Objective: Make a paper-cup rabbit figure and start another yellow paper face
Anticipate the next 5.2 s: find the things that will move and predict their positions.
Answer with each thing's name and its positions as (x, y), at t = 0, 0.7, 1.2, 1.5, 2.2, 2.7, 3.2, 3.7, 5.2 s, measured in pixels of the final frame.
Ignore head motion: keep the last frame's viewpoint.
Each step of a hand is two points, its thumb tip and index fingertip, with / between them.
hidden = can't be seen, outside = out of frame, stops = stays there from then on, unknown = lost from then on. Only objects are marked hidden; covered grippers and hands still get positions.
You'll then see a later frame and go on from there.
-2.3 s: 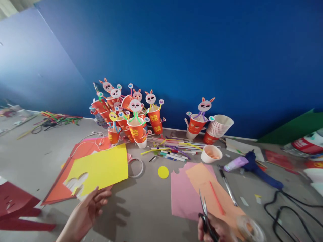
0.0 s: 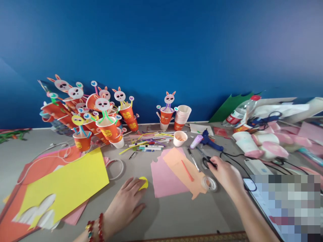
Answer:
small yellow paper circle: (143, 183) (142, 186) (143, 187) (148, 186) (151, 184) (145, 180) (147, 182) (145, 179) hidden
pink paper sheet with notched corners: (166, 178) (166, 178) (166, 178) (166, 178) (166, 178) (166, 178) (166, 178) (166, 178) (164, 169)
left hand: (143, 202)/(149, 190) (140, 189)/(144, 180) (141, 181)/(141, 181) (144, 182)/(141, 182) (152, 190)/(152, 177) (145, 185)/(146, 172) (145, 187)/(145, 176) (144, 184)/(147, 175) (155, 182)/(161, 177)
right hand: (209, 163)/(211, 163) (200, 169)/(201, 170) (162, 189)/(162, 191) (151, 189)/(156, 195) (154, 178)/(152, 180) (160, 177)/(157, 181) (157, 185)/(154, 186) (156, 186)/(154, 187) (168, 186)/(166, 182)

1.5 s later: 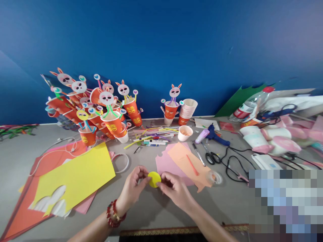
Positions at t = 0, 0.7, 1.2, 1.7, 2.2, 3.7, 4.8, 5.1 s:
small yellow paper circle: (154, 179) (157, 177) (150, 174) (152, 175) (150, 173) hidden hidden (149, 173)
pink paper sheet with notched corners: (170, 165) (170, 165) (170, 165) (170, 165) (170, 165) (173, 165) (171, 201) (173, 215)
left hand: (150, 176)/(147, 175) (157, 183)/(158, 170) (150, 179)/(151, 166) (150, 180)/(150, 170) (149, 177)/(152, 169) (161, 175)/(167, 171) unknown
right hand: (157, 182)/(162, 188) (159, 171)/(158, 173) (166, 170)/(162, 175) (162, 179)/(159, 179) (161, 180)/(159, 180) (174, 179)/(171, 176) (172, 214)/(166, 185) (189, 175)/(187, 161)

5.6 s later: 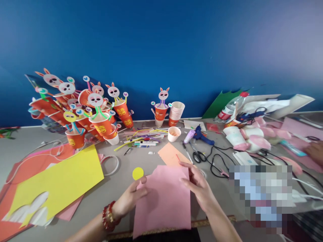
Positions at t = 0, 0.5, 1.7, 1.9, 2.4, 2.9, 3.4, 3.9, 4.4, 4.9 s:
small yellow paper circle: (138, 173) (138, 173) (138, 173) (138, 173) (138, 157) stops
pink paper sheet with notched corners: (163, 200) (161, 203) (177, 204) (184, 201) (163, 192) (153, 182) stops
left hand: (150, 188)/(150, 182) (156, 174)/(156, 178) (151, 201)/(162, 188) (139, 193)/(144, 178) (132, 187)/(142, 172) (139, 206)/(140, 211) (139, 200)/(140, 203) (138, 200)/(135, 205) (136, 202)/(136, 194) (133, 203)/(141, 193)
right hand: (182, 177)/(180, 165) (173, 180)/(176, 180) (197, 201)/(192, 200) (206, 199)/(200, 194) (181, 201)/(170, 190) (159, 206)/(156, 205) (158, 200)/(161, 207) (158, 199)/(161, 204) stops

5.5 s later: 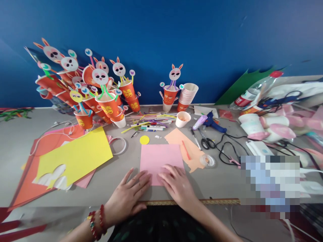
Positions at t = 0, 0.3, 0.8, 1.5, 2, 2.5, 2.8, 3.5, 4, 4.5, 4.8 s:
pink paper sheet with notched corners: (161, 163) (161, 163) (161, 164) (161, 165) (162, 166) (166, 161) (167, 161) (171, 162) (171, 158) (175, 160) (175, 159)
left hand: (146, 204)/(153, 182) (147, 211)/(152, 182) (148, 210)/(153, 186) (132, 196)/(140, 185) (141, 186)/(145, 189) (144, 176)/(146, 178) (152, 176)/(153, 173) (151, 173)/(151, 171) (155, 173)/(160, 174) (145, 168)/(150, 171) (151, 170)/(155, 165)
right hand: (164, 180)/(159, 178) (160, 189)/(152, 186) (172, 188)/(163, 185) (185, 190)/(172, 187) (168, 187)/(162, 181) (170, 179)/(169, 185) (165, 177)/(164, 180) (164, 179)/(159, 177) (167, 174)/(162, 175) (173, 172)/(170, 177) (173, 170)/(170, 175)

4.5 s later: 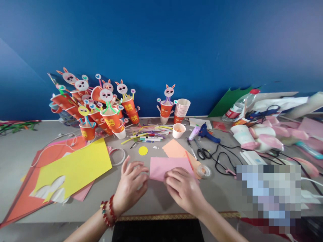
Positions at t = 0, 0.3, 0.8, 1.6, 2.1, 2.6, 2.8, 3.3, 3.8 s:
pink paper sheet with notched corners: (171, 169) (171, 167) (163, 173) (160, 177) stops
left hand: (143, 177)/(147, 180) (148, 179)/(152, 174) (145, 180)/(150, 182) (148, 203)/(152, 195) (144, 190)/(148, 185) (145, 195)/(147, 184) (146, 195)/(148, 184) (146, 198)/(147, 183) (146, 198)/(147, 182)
right hand: (169, 181)/(166, 186) (169, 178)/(166, 184) (178, 184)/(175, 190) (162, 196)/(153, 190) (157, 196)/(153, 188) (151, 205)/(152, 209) (149, 206)/(150, 210) stops

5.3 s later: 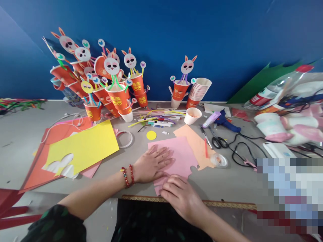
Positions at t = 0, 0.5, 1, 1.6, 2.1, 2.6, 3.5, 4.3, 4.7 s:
right hand: (163, 192)/(160, 195) (170, 192)/(165, 194) (168, 193)/(164, 193) (169, 194)/(166, 195) (173, 194)/(168, 191) (175, 196)/(169, 194) (179, 194)/(172, 190) (185, 191)/(176, 188) (189, 191)/(180, 189)

